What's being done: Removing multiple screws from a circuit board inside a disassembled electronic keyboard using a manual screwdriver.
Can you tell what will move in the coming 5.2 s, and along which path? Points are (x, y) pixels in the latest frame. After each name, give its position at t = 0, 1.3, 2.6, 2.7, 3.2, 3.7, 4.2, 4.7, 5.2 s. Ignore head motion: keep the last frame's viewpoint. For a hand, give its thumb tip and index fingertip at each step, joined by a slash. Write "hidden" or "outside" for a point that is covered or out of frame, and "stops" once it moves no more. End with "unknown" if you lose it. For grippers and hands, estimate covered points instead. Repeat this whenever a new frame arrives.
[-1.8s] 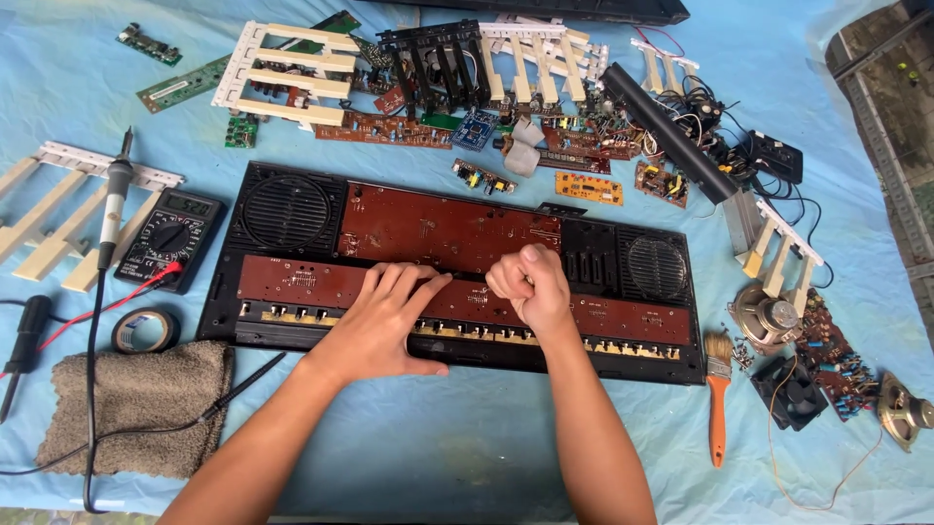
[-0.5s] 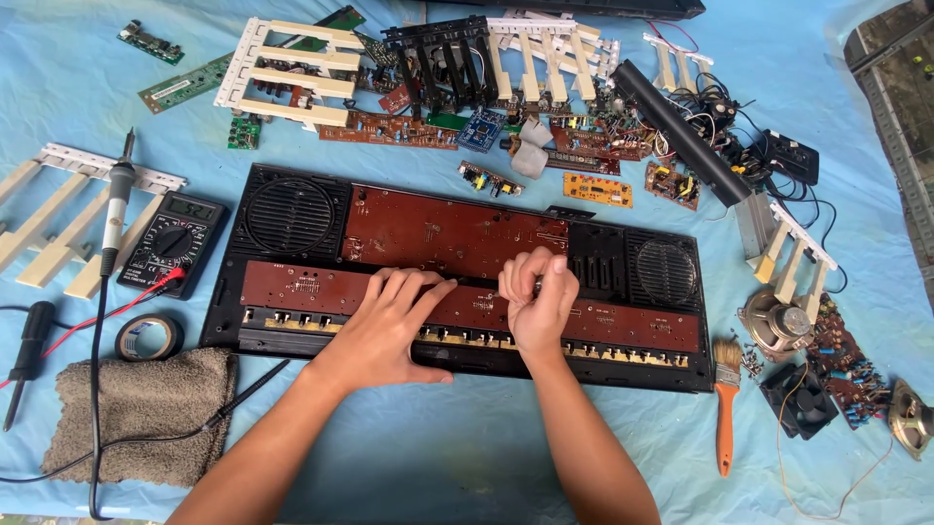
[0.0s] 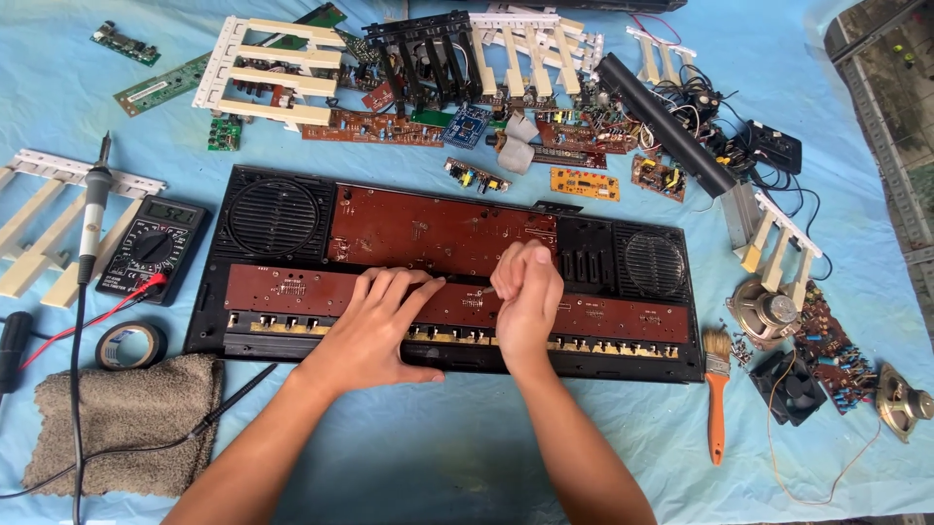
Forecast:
right hand: (546, 249)/(516, 290) (528, 256)/(527, 301) (557, 245)/(519, 289) (558, 266)/(518, 304) (535, 258)/(520, 303) (710, 288)/(671, 328) (690, 267)/(652, 308) (671, 277)/(642, 321) (690, 272)/(645, 306)

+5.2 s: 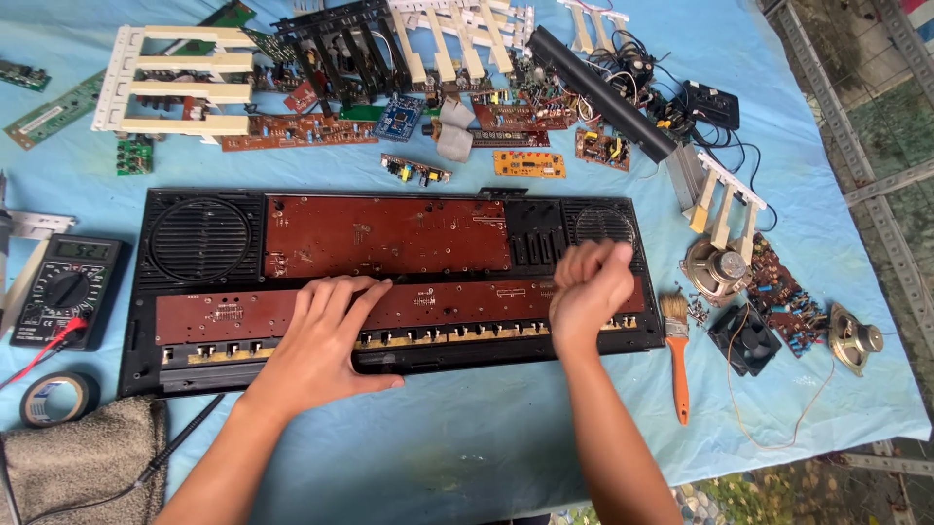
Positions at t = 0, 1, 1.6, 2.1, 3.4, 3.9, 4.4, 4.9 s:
thin metal-shafted screwdriver: hidden hidden hidden hidden hidden (602, 282) (590, 275) (577, 279)
right hand: (627, 244)/(589, 283) (609, 246)/(569, 284) (595, 263)/(576, 306) (602, 250)/(579, 286) (609, 228)/(577, 278) (611, 248)/(603, 295) (581, 246)/(596, 287) (629, 252)/(600, 298)

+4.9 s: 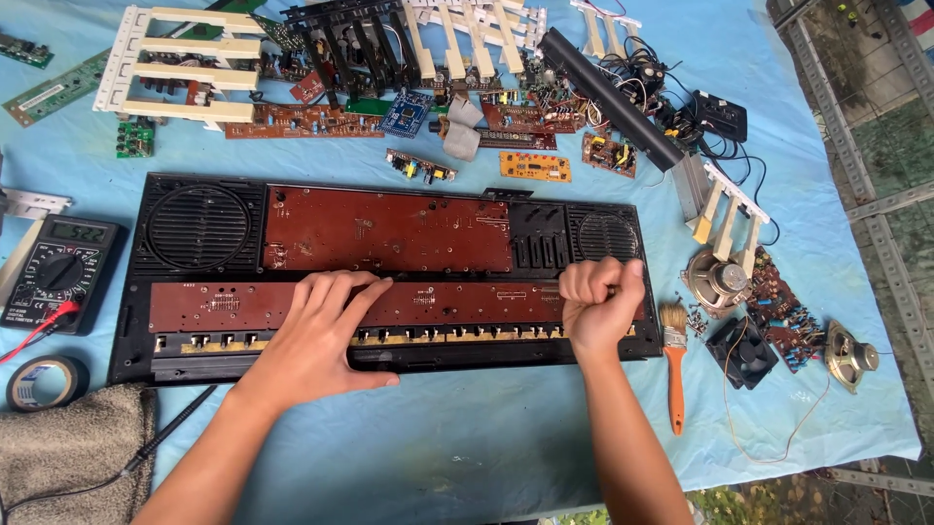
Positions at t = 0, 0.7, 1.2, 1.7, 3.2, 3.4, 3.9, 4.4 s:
thin metal-shafted screwdriver: (580, 284) (560, 289) (557, 289) (556, 286) hidden hidden hidden (512, 290)
right hand: (633, 259)/(602, 304) (605, 252)/(581, 296) (616, 250)/(608, 299) (609, 249)/(602, 299) (618, 266)/(598, 310) (606, 271)/(599, 314) (617, 275)/(584, 317) (583, 250)/(560, 298)

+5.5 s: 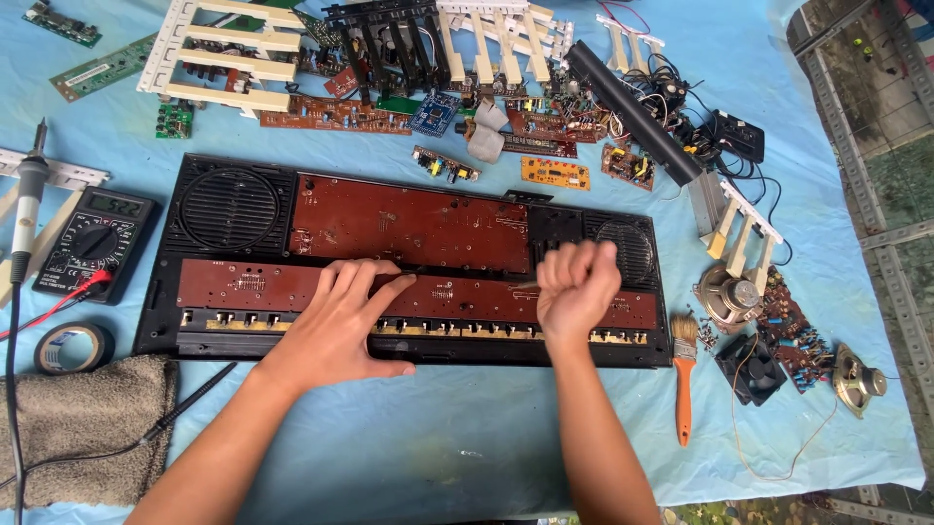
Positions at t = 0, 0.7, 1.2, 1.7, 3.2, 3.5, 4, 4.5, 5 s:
thin metal-shafted screwdriver: (534, 287) (529, 292) (489, 308) (487, 307) hidden (475, 300) (502, 297) (525, 295) (514, 307)
right hand: (608, 244)/(578, 290) (614, 266)/(576, 305) (567, 267)/(536, 313) (571, 274)/(532, 313) (511, 231)/(511, 281) (531, 280)/(503, 300) (506, 240)/(513, 289) (605, 295)/(575, 327) (574, 295)/(542, 328)

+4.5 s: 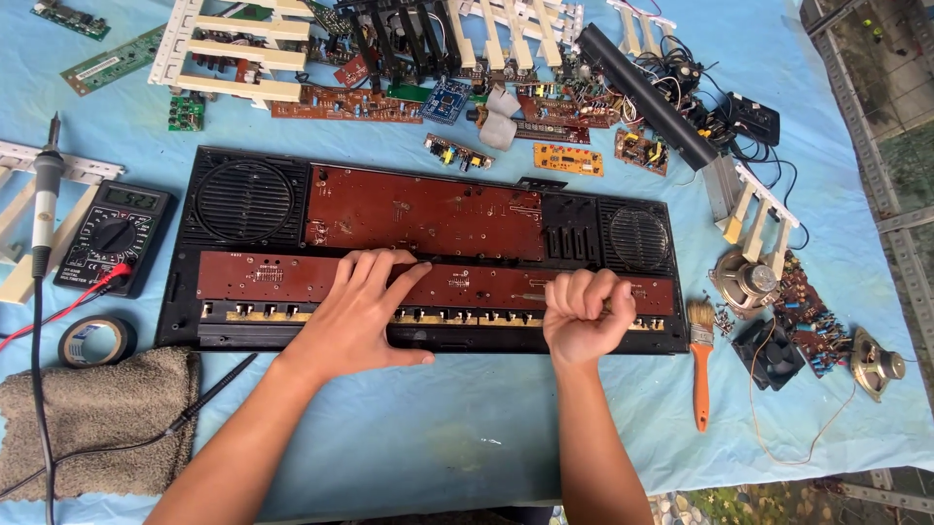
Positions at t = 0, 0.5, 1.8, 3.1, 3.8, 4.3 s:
thin metal-shafted screwdriver: (543, 283) (535, 294) (541, 288) (535, 289) (592, 288) (634, 287)
right hand: (625, 281)/(594, 313) (595, 282)/(563, 316) (634, 262)/(583, 292) (617, 268)/(567, 289) (574, 243)/(534, 288) (692, 268)/(632, 301)

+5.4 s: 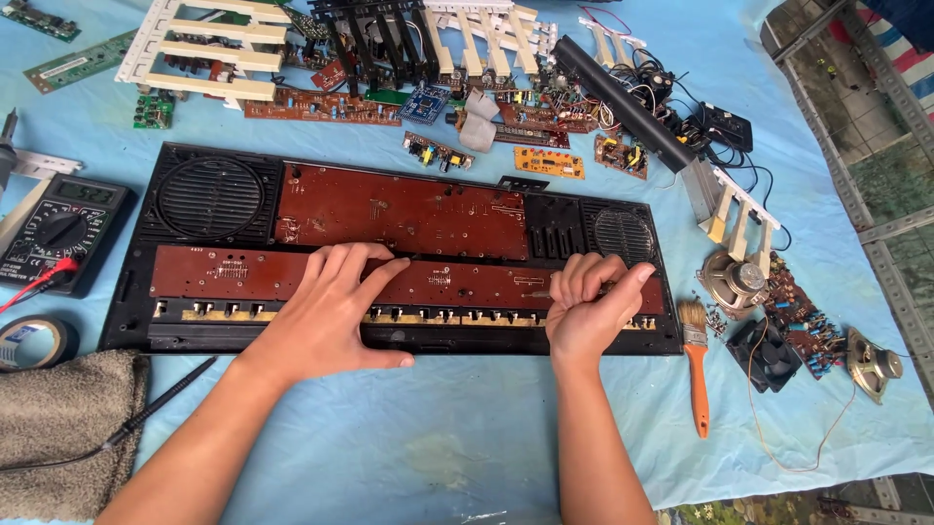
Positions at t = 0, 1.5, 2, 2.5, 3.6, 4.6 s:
thin metal-shafted screwdriver: (584, 290) (543, 290) (542, 290) (542, 292) (513, 279) (508, 283)
right hand: (650, 261)/(589, 302) (637, 246)/(586, 287) (640, 257)/(585, 295) (637, 254)/(584, 295) (555, 250)/(527, 266) (566, 264)/(532, 277)

